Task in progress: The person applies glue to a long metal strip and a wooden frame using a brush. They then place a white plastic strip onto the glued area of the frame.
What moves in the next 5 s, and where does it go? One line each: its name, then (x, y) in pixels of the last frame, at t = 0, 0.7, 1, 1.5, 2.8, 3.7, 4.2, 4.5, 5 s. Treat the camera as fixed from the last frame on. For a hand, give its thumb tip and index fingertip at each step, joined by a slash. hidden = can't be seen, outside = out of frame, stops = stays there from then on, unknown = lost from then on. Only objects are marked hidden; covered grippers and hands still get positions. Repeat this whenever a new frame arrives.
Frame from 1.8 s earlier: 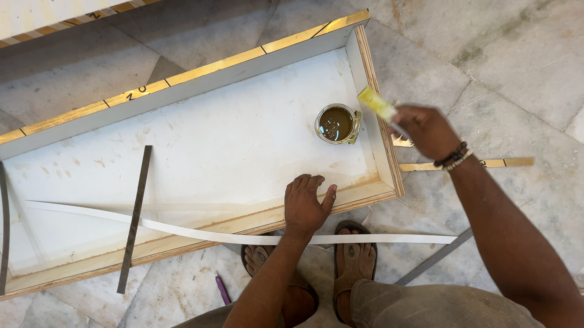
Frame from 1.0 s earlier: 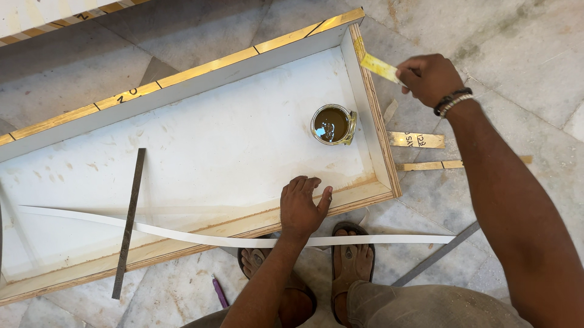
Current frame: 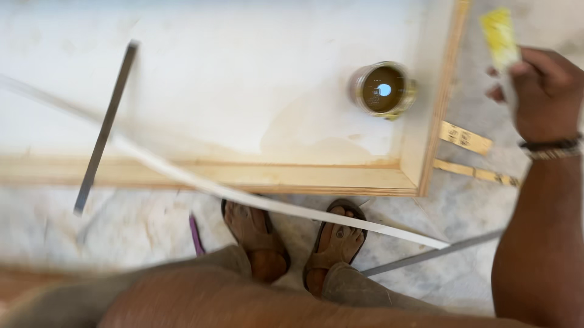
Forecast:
flat glue spreader strip: (505, 59) (434, 22) (436, 17) (403, 21) (452, 75) (443, 107) (434, 66) (432, 68) (451, 56)
right hand: (508, 52)/(499, 48) (448, 30)/(436, 16) (442, 28)/(435, 12) (399, 40)/(404, 20) (456, 82)/(448, 64) (446, 114)/(441, 96) (434, 72)/(422, 63) (434, 70)/(420, 63) (450, 64)/(440, 48)

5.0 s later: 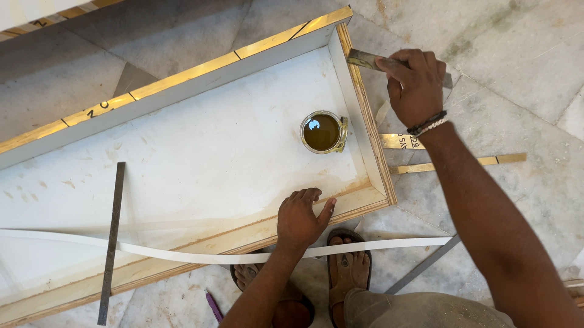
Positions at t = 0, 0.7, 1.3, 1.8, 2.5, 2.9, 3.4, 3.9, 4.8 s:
flat glue spreader strip: (392, 67) (368, 48) (382, 46) (390, 90) (392, 109) (358, 119) (333, 132) (347, 149) (402, 110)
right hand: (394, 74)/(381, 63) (378, 57)/(369, 42) (386, 59)/(375, 46) (395, 95)/(380, 84) (399, 114)/(386, 106) (369, 128)/(362, 114) (341, 138)/(335, 130) (355, 158)/(347, 146) (407, 107)/(377, 118)

